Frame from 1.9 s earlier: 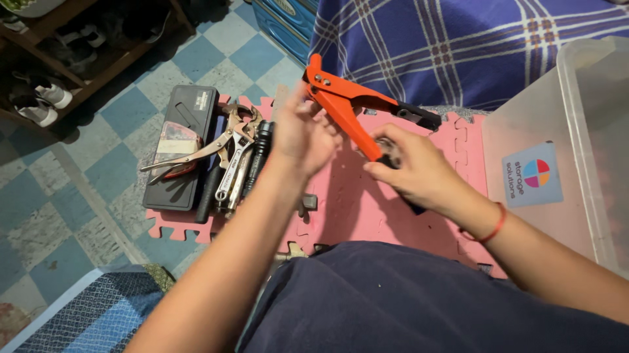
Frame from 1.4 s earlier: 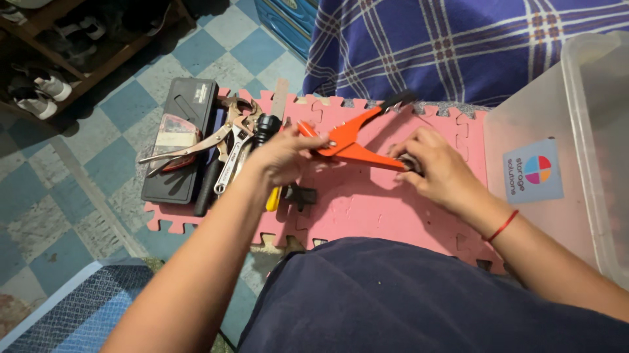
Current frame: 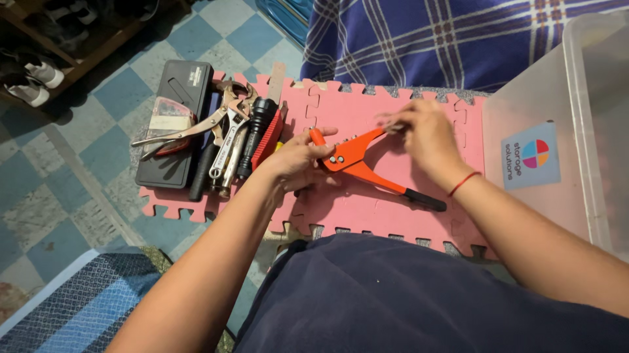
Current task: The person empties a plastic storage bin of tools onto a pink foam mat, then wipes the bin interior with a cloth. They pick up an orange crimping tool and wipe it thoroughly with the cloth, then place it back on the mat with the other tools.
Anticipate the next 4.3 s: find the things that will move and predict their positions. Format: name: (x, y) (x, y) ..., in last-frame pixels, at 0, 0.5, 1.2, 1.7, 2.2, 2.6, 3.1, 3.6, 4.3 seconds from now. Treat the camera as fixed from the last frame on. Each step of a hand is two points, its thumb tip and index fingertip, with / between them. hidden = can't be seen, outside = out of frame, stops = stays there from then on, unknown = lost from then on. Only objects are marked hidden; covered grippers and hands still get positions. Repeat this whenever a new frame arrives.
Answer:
orange crimping tool with black grips: (358, 157) (352, 161) (345, 136) (344, 133) (339, 125) (341, 116) (345, 118) (345, 120) (349, 108)
small brownish-grey cloth: (395, 126) (353, 148) (384, 105) (428, 91) (466, 65) (394, 101) (407, 76) (357, 97) (401, 86)
left hand: (330, 148)/(337, 132) (330, 145)/(339, 129) (320, 118)/(333, 100) (313, 107)/(328, 93) (307, 103)/(319, 88) (308, 102)/(316, 83) (321, 113)/(329, 85) (331, 113)/(333, 72) (329, 102)/(340, 67)
right hand: (410, 127)/(392, 125) (373, 148)/(358, 142) (393, 96)/(393, 100) (428, 69)/(424, 89) (496, 31)/(468, 45) (391, 87)/(400, 82) (400, 75)/(407, 67) (356, 96)/(350, 94) (381, 97)/(387, 76)

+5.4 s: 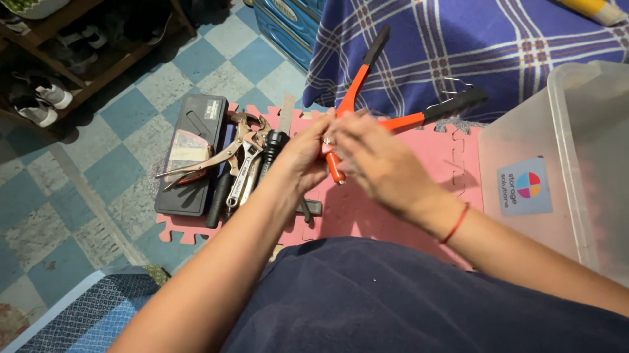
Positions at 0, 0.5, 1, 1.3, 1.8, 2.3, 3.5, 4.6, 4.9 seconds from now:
orange crimping tool with black grips: (354, 118) (331, 129) (320, 139) (315, 141) (333, 141) (329, 147) (331, 139) (372, 158) (377, 152)
small brownish-grey cloth: hidden (376, 116) (387, 119) (437, 102) (426, 117) (474, 97) (480, 106) (468, 87) (461, 87)
left hand: (330, 106)/(353, 115) (305, 115)/(325, 118) (294, 127)/(311, 131) (290, 124)/(307, 131) (307, 121)/(324, 129) (306, 125)/(319, 136) (306, 121)/(327, 117) (401, 127)/(400, 112) (393, 128)/(394, 120)
right hand: (343, 168)/(334, 133) (383, 131)/(375, 109) (403, 124)/(385, 117) (442, 96)/(434, 88) (425, 97)/(414, 104) (472, 74)/(471, 68) (467, 86)/(459, 91) (434, 102)/(440, 82) (427, 101)/(433, 83)

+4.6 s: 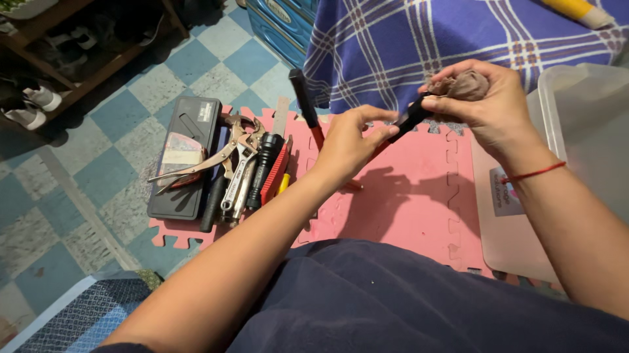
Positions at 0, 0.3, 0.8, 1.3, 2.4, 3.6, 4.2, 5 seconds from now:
orange crimping tool with black grips: (369, 157) (373, 150) (378, 148) (373, 151) (359, 161) (377, 154) (370, 156) (358, 159)
small brownish-grey cloth: (464, 85) (457, 86) (458, 87) (452, 87) (471, 101) hidden hidden (375, 152)
left hand: (397, 125)/(397, 111) (389, 126)/(390, 118) (388, 130)/(390, 121) (383, 130)/(386, 122) (355, 111)/(350, 92) (368, 89)/(379, 89) (369, 110)/(372, 96) (357, 107)/(347, 94)
right hand: (430, 100)/(436, 81) (423, 100)/(429, 82) (426, 101)/(426, 81) (421, 101)/(423, 79) (450, 94)/(453, 75) (389, 109)/(367, 131) (377, 112)/(356, 136) (374, 120)/(358, 134)

